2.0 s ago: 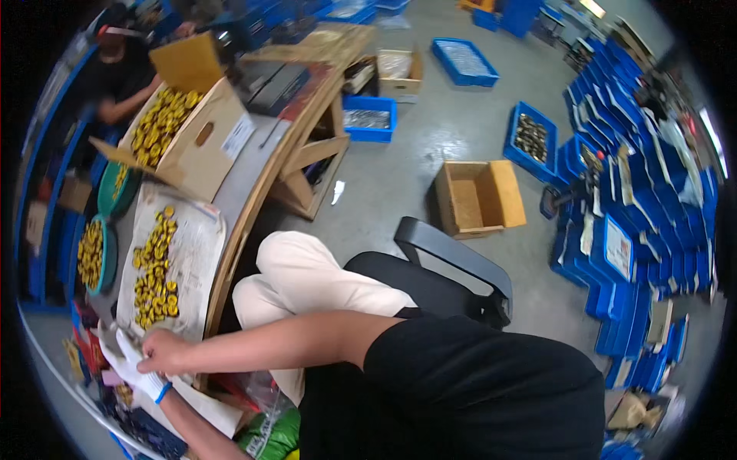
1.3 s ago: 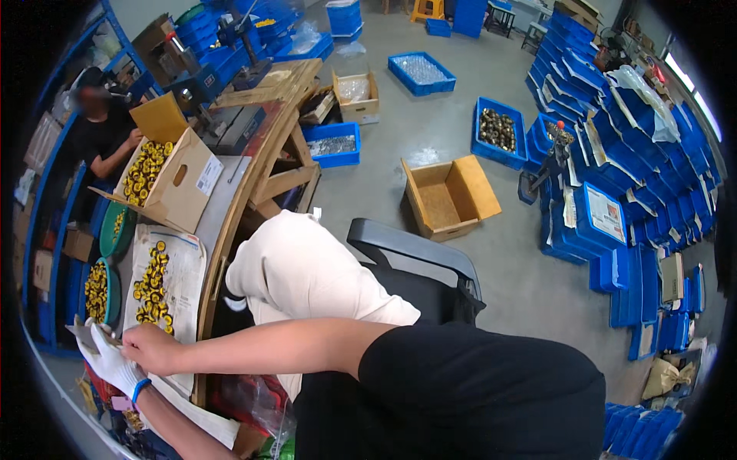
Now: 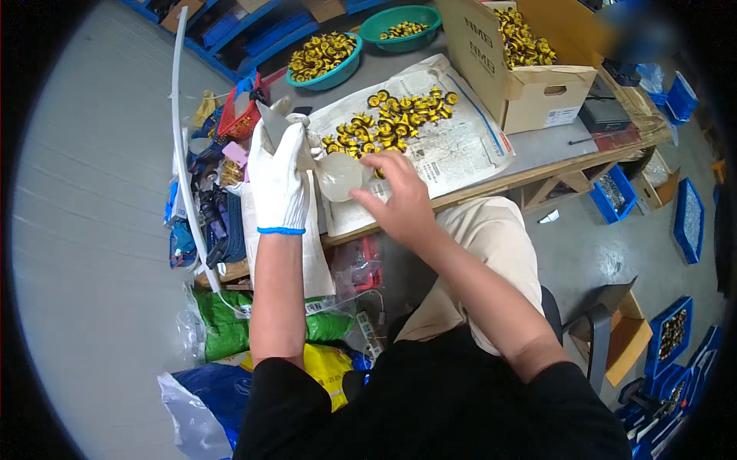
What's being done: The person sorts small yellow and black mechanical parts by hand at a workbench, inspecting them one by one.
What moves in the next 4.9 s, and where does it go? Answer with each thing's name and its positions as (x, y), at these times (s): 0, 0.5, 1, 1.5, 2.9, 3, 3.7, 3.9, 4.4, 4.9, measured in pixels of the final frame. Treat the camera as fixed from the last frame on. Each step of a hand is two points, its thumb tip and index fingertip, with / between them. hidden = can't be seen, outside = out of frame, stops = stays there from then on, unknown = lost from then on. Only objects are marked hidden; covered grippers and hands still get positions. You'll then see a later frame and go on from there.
translucent piping bag of grease: (316, 163) (330, 157) (341, 145) (353, 154) (404, 156) (404, 159) (396, 161) (392, 162) (387, 172) (381, 169)
left hand: (296, 123)/(286, 105) (311, 114)/(305, 92) (319, 91)/(313, 70) (331, 88)/(325, 67) (400, 174)/(383, 137) (403, 179)/(386, 143) (405, 173)/(397, 161) (406, 180)/(403, 168) (393, 157)/(385, 149) (390, 156)/(395, 148)
right hand: (354, 197)/(365, 160) (368, 183)/(378, 147) (373, 194)/(394, 140) (382, 203)/(397, 150) (398, 188)/(407, 153) (399, 187)/(407, 152) (402, 195)/(405, 142) (401, 205)/(401, 143) (403, 207)/(416, 139) (411, 197)/(409, 159)

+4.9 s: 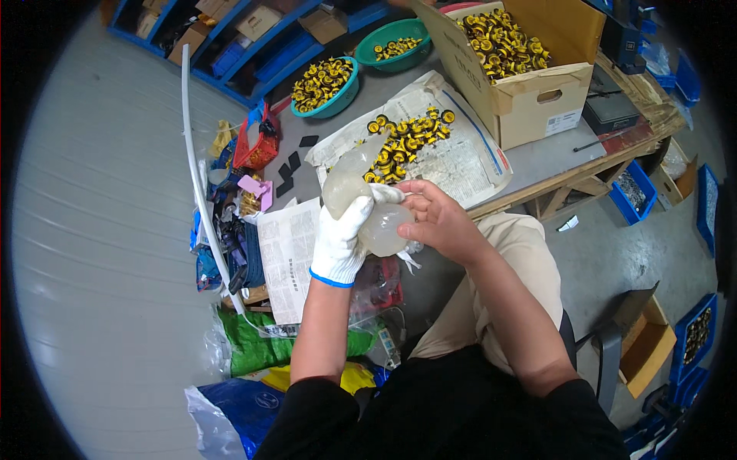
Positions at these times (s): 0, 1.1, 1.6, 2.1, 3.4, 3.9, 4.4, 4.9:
translucent piping bag of grease: (366, 207) (374, 220) (359, 212) (359, 212) (364, 189) (387, 201) (383, 198) (367, 219)
left hand: (369, 197)/(378, 185) (361, 193)/(378, 186) (350, 186)/(359, 173) (325, 185)/(357, 195) (338, 175)/(364, 172) (359, 194)/(366, 177) (364, 182)/(379, 174) (364, 198)/(350, 187)
right hand: (398, 231)/(397, 191) (405, 230)/(385, 223) (400, 241)/(387, 222) (403, 221)/(387, 209) (390, 215)/(388, 202) (404, 213)/(404, 193) (424, 209)/(420, 189) (391, 263)/(379, 244)

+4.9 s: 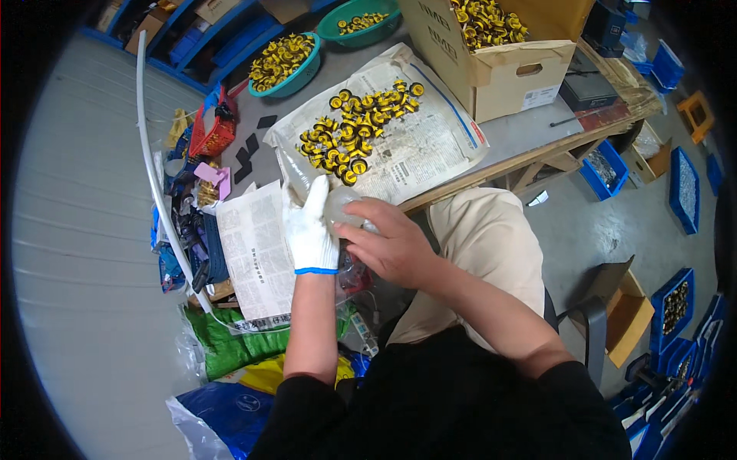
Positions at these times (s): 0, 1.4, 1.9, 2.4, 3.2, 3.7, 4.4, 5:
translucent piping bag of grease: (328, 201) (346, 184) stops
yellow and black wheel part: hidden (402, 138) (409, 142) (411, 144) (418, 136) (413, 137) stops
left hand: (324, 178)/(309, 167) (379, 182)/(370, 161) (389, 174)/(379, 152) (393, 171)/(381, 152) (393, 167)/(379, 148) (394, 166)/(378, 147) (397, 167)/(383, 148) (398, 167)/(384, 154)
right hand: (358, 248)/(344, 227) (411, 129)/(413, 129) (416, 134)/(411, 131) (423, 141)/(424, 140) (429, 131)/(427, 134) (424, 135)/(421, 139) stops

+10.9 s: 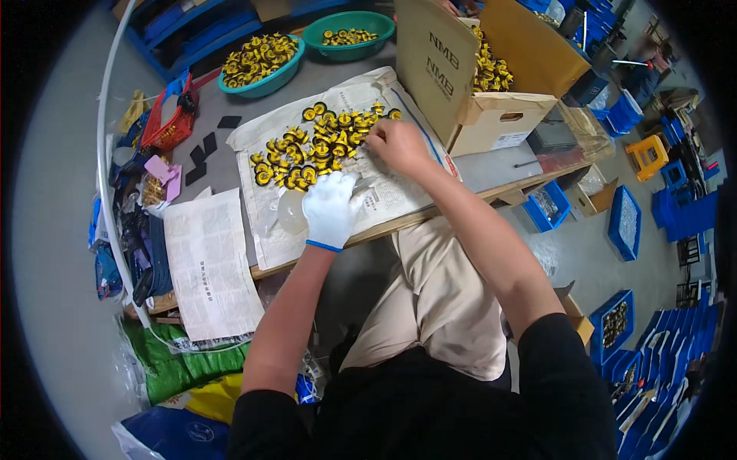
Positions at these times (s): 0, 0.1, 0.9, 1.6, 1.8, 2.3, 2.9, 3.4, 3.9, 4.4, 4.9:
yellow and black wheel part: (357, 138) (353, 139) (393, 169) (385, 164) (385, 166) (385, 168) (387, 168) (382, 170) (382, 153) (383, 135) (377, 152)
right hand: (370, 140)/(375, 141) (362, 138)/(368, 139) (403, 162)/(404, 165) (397, 160)/(393, 167) (395, 161)/(391, 168) (393, 163)/(391, 171) (395, 162)/(395, 172) (390, 159)/(396, 164) (397, 154)/(402, 155) (387, 144)/(384, 134) (385, 146)/(385, 142)

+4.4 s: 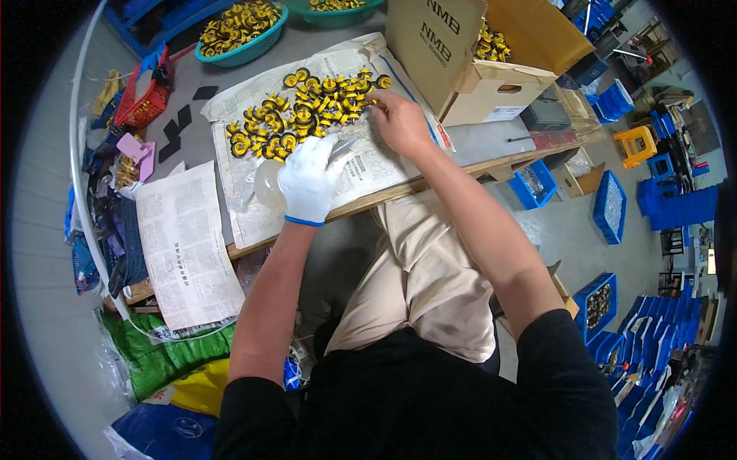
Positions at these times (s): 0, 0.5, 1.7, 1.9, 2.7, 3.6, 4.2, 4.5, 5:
yellow and black wheel part: (371, 102) (363, 120) (370, 128) (367, 130) (370, 132) (382, 130) (384, 131) (382, 133) (370, 132)
right hand: (374, 111)/(371, 101) (372, 114)/(372, 110) (381, 125)/(378, 130) (378, 126)/(375, 131) (378, 128)/(380, 139) (397, 117)/(399, 119) (396, 129)/(399, 130) (394, 126)/(395, 128) (380, 128)/(377, 134)

